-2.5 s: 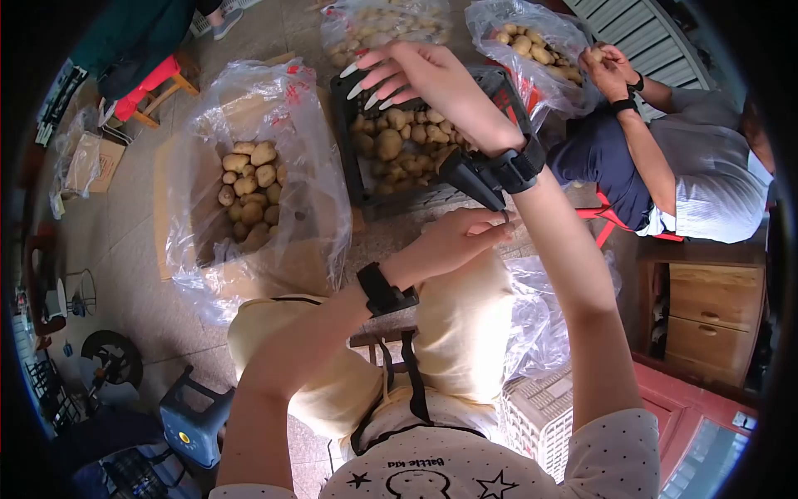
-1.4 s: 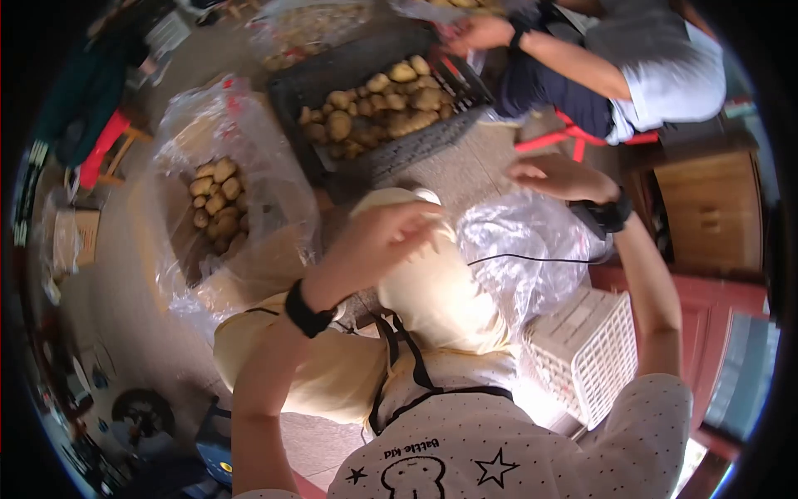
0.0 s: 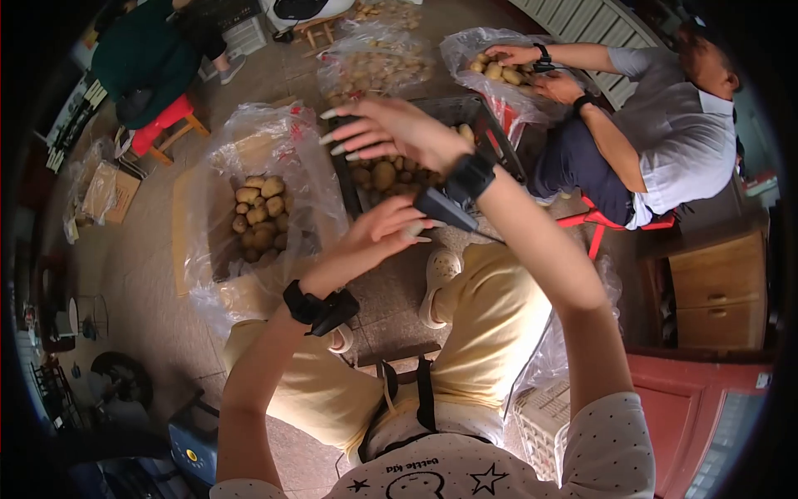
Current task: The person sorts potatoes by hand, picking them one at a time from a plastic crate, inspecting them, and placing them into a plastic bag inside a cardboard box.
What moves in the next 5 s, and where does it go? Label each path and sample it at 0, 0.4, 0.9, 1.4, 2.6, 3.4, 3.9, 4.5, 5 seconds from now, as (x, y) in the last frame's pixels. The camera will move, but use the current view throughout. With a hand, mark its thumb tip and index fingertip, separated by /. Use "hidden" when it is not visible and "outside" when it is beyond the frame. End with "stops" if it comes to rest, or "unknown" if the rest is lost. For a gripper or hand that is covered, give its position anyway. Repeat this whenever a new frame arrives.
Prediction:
left hand: (404, 220)/(417, 193) (409, 191)/(434, 192) (431, 227)/(454, 248) (440, 249)/(447, 241) (440, 244)/(441, 253) (415, 295)/(410, 289) (396, 267)/(392, 256) (388, 267)/(385, 252) (353, 225)/(346, 214)
right hand: (351, 104)/(335, 114) (311, 100)/(312, 108) (361, 149)/(358, 146) (359, 157)/(349, 153) (384, 154)/(383, 146) (430, 167)/(435, 169) (399, 175)/(402, 173) (403, 189)/(406, 190) (375, 168)/(387, 159)

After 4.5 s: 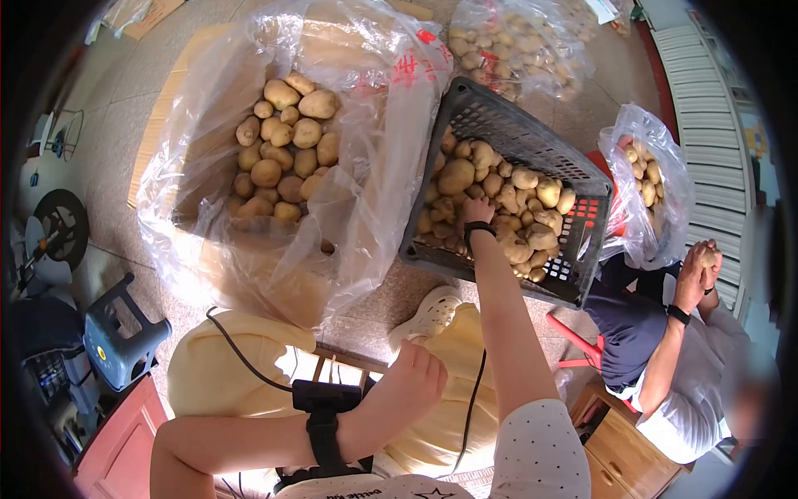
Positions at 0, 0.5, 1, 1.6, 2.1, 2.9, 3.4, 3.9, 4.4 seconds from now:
large oval potato: hidden (474, 188) (467, 210) (441, 220) (404, 204) (319, 105) stops
left hand: (414, 381)/(422, 362) (412, 329)/(413, 312) (409, 318)/(428, 265) (440, 338)/(460, 278) (449, 269)/(425, 259) (325, 140)/(326, 137) (385, 254)/(362, 219) (403, 293)/(397, 281) (422, 301)/(421, 274)
right hand: (466, 206)/(468, 206) (474, 207)/(490, 192) (498, 306)/(485, 266) (486, 282)/(431, 295) (486, 300)/(442, 296) (486, 295)/(501, 255) (507, 290)/(522, 253) (581, 263)/(584, 240) (567, 256)/(566, 242)

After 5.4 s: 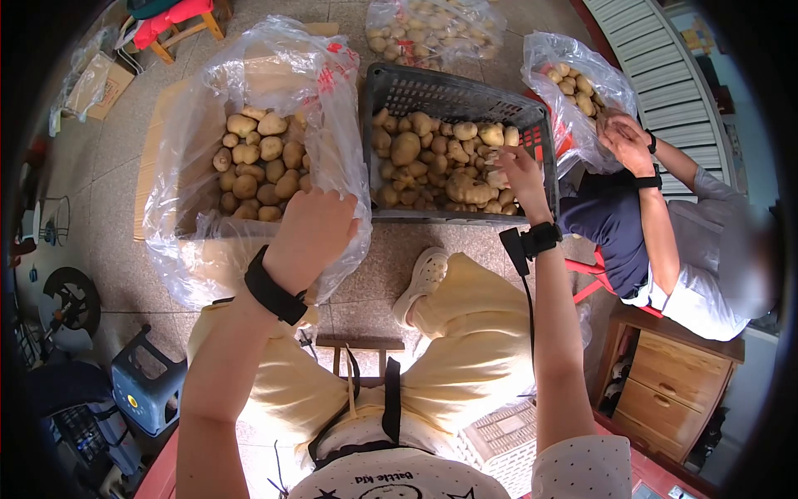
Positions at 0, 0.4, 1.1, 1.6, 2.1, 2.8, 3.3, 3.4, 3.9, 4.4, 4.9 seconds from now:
large oblong potato: hidden hidden hidden (419, 151) (401, 159) (380, 136) (359, 167) (359, 170) (360, 183) (346, 196) (340, 196)
left hand: (351, 224)/(346, 204) (352, 226)/(347, 207) (345, 223)/(339, 203) (353, 201)/(344, 193) (389, 197)/(390, 133) (396, 148)/(394, 122) (361, 136)/(366, 133) (366, 144)/(370, 142) (374, 162)/(385, 179) (343, 154)/(368, 180) (338, 151)/(366, 175)
right hand: (501, 154)/(500, 150) (442, 163)/(450, 153) (427, 157)/(427, 156) (419, 149)/(431, 150) (434, 139)/(402, 153) (421, 146)/(404, 159) (425, 153)/(428, 153) (427, 154)/(428, 153) (430, 160)/(433, 154) stops

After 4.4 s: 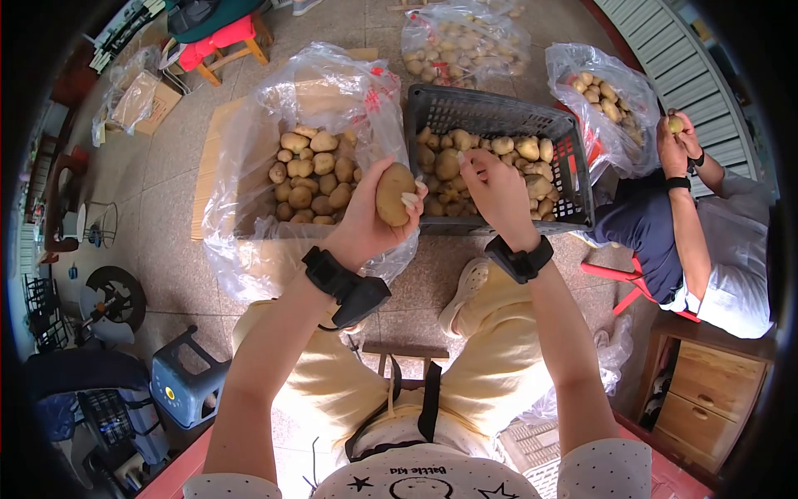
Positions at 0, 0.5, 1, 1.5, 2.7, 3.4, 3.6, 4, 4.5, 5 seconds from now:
large oblong potato: (395, 195) (390, 195) (391, 191) (392, 190) (375, 182) (379, 181) (372, 179) (346, 164) (332, 154) (316, 174)
left hand: (392, 159)/(414, 181) (388, 157)/(412, 177) (387, 149)/(414, 170) (408, 161)/(416, 171) (372, 150)/(383, 160) (375, 152)/(389, 159) (372, 152)/(382, 158) (343, 143)/(356, 145) (329, 135)/(331, 124) (319, 159)/(321, 159)
right hand: (465, 164)/(467, 162) (468, 167)/(470, 163) (466, 166)/(468, 168) (462, 169)/(465, 170) (458, 183)/(462, 184) stops

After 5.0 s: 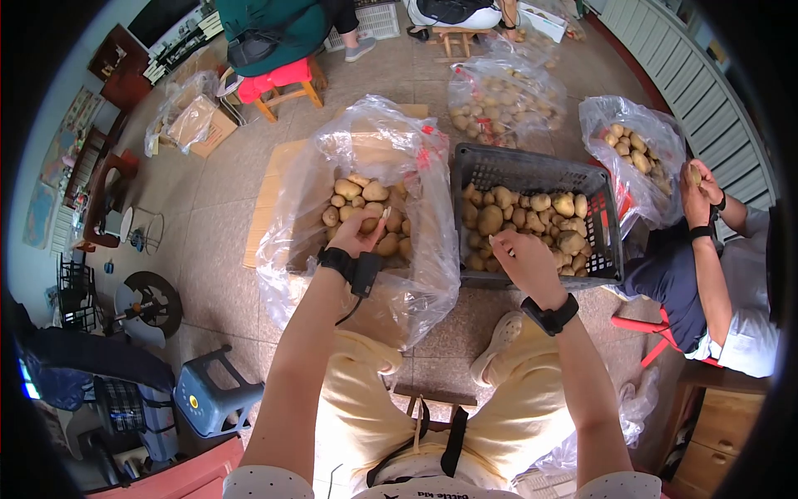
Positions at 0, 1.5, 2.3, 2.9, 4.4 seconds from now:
left hand: (373, 210)/(375, 209) (420, 198)/(424, 209) (481, 306)/(472, 298) (476, 311)/(469, 304) (465, 313)/(465, 300)
right hand: (496, 243)/(500, 244) (573, 217)/(573, 218) (560, 236)/(567, 241) (515, 235)/(517, 237) (508, 245)/(510, 226)

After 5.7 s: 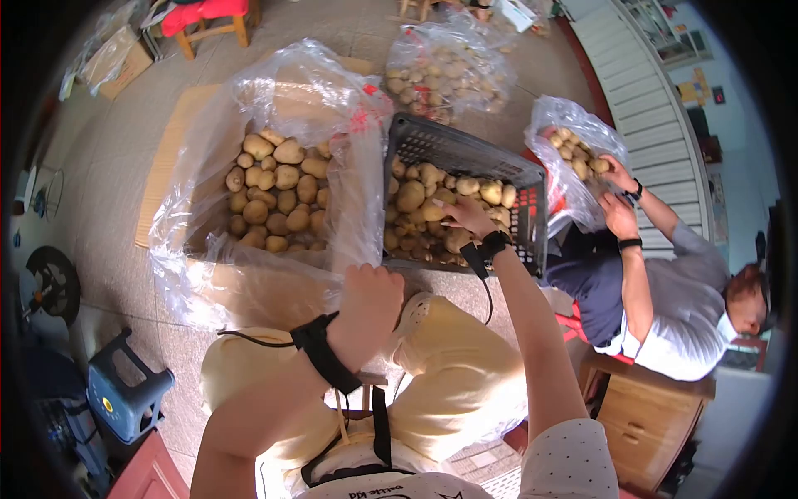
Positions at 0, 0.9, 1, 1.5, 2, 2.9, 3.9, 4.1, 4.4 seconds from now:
large potato with a greenish patch: (435, 210) (432, 230) (430, 228) (428, 210) (398, 219) (398, 236) (402, 229) (404, 234) (390, 240)
left hand: (393, 297)/(384, 289) (432, 262)/(431, 207) (433, 259)/(435, 209) (438, 216)/(434, 212) (397, 193)/(409, 204) (373, 196)/(418, 208) (380, 195)/(410, 196) (389, 197)/(420, 200) (390, 203)/(413, 211)
right hand: (438, 201)/(442, 203) (459, 218)/(421, 226) (456, 219)/(416, 228) (472, 216)/(408, 250) (466, 220)/(413, 234) (454, 227)/(410, 242) (404, 265)/(398, 289) stops

